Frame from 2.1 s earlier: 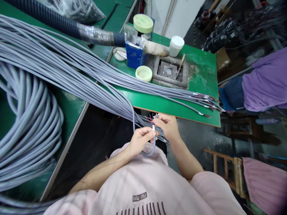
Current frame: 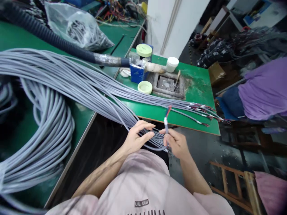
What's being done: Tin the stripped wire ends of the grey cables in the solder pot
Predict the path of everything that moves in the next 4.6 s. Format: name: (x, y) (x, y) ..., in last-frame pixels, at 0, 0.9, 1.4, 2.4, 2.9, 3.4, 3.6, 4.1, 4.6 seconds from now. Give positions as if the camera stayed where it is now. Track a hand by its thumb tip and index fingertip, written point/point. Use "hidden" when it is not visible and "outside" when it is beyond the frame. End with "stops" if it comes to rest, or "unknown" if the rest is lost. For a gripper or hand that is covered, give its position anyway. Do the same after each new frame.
grey cable with stripped wire ends: (167, 131) (150, 139) (151, 138) (152, 137) (158, 139) (159, 132) (160, 127) (166, 109) (165, 107)
left hand: (154, 133)/(155, 127) (146, 124)/(143, 123) (145, 122)/(144, 122) (145, 123)/(144, 123) (156, 127)/(154, 129) (153, 120)/(152, 121) (152, 115)/(152, 116) (139, 110)/(140, 110) (139, 113)/(141, 112)
right hand: (167, 134)/(161, 134) (150, 140)/(145, 143) (150, 139)/(146, 142) (150, 137)/(146, 136) (156, 127)/(152, 125) (155, 120)/(152, 120) (153, 112)/(152, 117) (148, 83)/(152, 87) (146, 85)/(149, 87)

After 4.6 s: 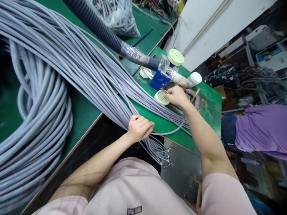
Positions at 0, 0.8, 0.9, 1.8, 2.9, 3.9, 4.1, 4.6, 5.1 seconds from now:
grey cable with stripped wire ends: (180, 126) (186, 120) (185, 120) (183, 127) (188, 120) (193, 131) (184, 149) (173, 160) (170, 160)
left hand: (152, 126)/(154, 125) (152, 125)/(154, 125) (152, 125)/(154, 125) (153, 125)/(154, 124) (153, 124)/(154, 124) (154, 126)/(154, 126) (169, 139)/(168, 133) (168, 140)/(164, 140) unknown
right hand: (165, 95)/(168, 99) (189, 98)/(189, 101) (189, 98)/(189, 101) (171, 94)/(179, 100) (190, 97)/(190, 100) (191, 106)/(193, 112) (180, 127)/(180, 136) (170, 146)/(166, 140) (173, 152)/(170, 138)

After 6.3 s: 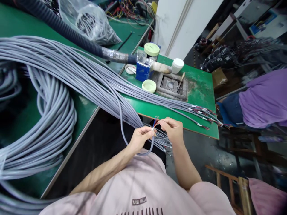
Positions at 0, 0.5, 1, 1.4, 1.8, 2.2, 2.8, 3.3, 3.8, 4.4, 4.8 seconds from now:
grey cable with stripped wire ends: (152, 143) (152, 145) (145, 145) (144, 144) (147, 144) (147, 147) (150, 143) (151, 141) (153, 133) (188, 80) (175, 71)
left hand: (155, 132)/(155, 132) (155, 133)/(156, 134) (146, 130)/(148, 133) (146, 130)/(148, 134) (148, 132)/(149, 135) (149, 133)/(150, 136) (151, 132)/(151, 133) (151, 128)/(152, 128) (148, 117)/(151, 116) (136, 113)/(137, 112) (138, 114)/(139, 113)
right hand: (159, 122)/(158, 125) (157, 125)/(156, 122) (154, 123)/(154, 123) (153, 121)/(152, 121) (150, 120)/(151, 121) (165, 109)/(167, 114) (151, 122)/(154, 126) (157, 121)/(156, 125) (152, 128)/(147, 123) (167, 70)/(164, 74) (157, 69)/(156, 74)

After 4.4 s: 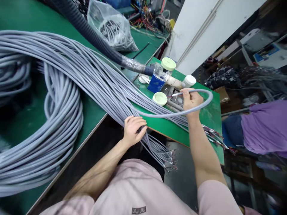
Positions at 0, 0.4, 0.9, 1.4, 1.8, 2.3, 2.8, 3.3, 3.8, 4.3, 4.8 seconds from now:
grey cable with stripped wire ends: (205, 103) (192, 90) (182, 89) (203, 84) (201, 87) (197, 88) (208, 133) (165, 166) (161, 169) (156, 170) (158, 168)
left hand: (145, 126)/(146, 125) (146, 126)/(147, 125) (146, 127)/(148, 125) (146, 126)/(148, 125) (146, 126)/(148, 125) (146, 126)/(148, 125) (138, 129)/(138, 127) (160, 147)/(161, 142) (156, 147)/(155, 146) (159, 148)/(152, 151) (159, 146)/(155, 143)
right hand: (185, 90)/(180, 91) (173, 85)/(171, 89) (168, 85)/(166, 91) (192, 84)/(187, 88) (197, 87)/(193, 93) (192, 87)/(190, 93) (197, 116)/(193, 112) (164, 161)/(159, 159) (160, 162)/(154, 162) (154, 158)/(154, 159) (153, 155)/(153, 157)

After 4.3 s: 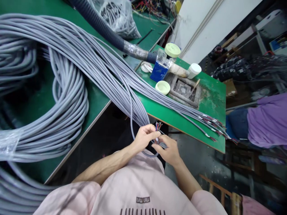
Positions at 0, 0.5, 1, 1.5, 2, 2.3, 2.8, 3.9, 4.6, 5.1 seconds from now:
grey cable with stripped wire ends: (158, 152) (159, 151) (159, 151) (160, 148) (169, 139) (196, 120) (196, 111) (177, 142) (171, 148) (166, 149)
left hand: (161, 133)/(154, 136) (160, 130)/(157, 128) (157, 126)/(154, 128) (158, 127)/(155, 128) (164, 129)/(163, 129) (163, 127)/(163, 127) (157, 124)/(158, 125) (162, 132)/(163, 127) (165, 141)/(164, 136) (166, 136)/(164, 132)
right hand: (156, 142)/(156, 143) (155, 139)/(155, 142) (154, 139)/(154, 142) (158, 129)/(157, 130) (166, 119)/(167, 124) (191, 98)/(194, 100) (189, 91)/(191, 92) (168, 123)/(168, 110) (164, 132)/(164, 115) (160, 137)/(161, 119)

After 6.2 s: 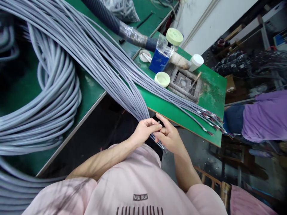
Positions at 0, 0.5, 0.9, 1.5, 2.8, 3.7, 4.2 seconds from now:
grey cable with stripped wire ends: (159, 143) (167, 135) (167, 135) (173, 131) (186, 104) (187, 103) (199, 145)
left hand: (164, 126)/(158, 128) (161, 123)/(157, 125) (162, 122)/(158, 124) (159, 115)/(159, 115) (152, 111)/(155, 109) (152, 111)/(154, 109) (153, 114)/(152, 115)
right hand: (154, 133)/(155, 114) (159, 133)/(162, 117) (163, 131)/(164, 120) (168, 124)/(165, 115) (178, 77)/(177, 74) (187, 80)/(188, 80) (212, 135)/(206, 135)

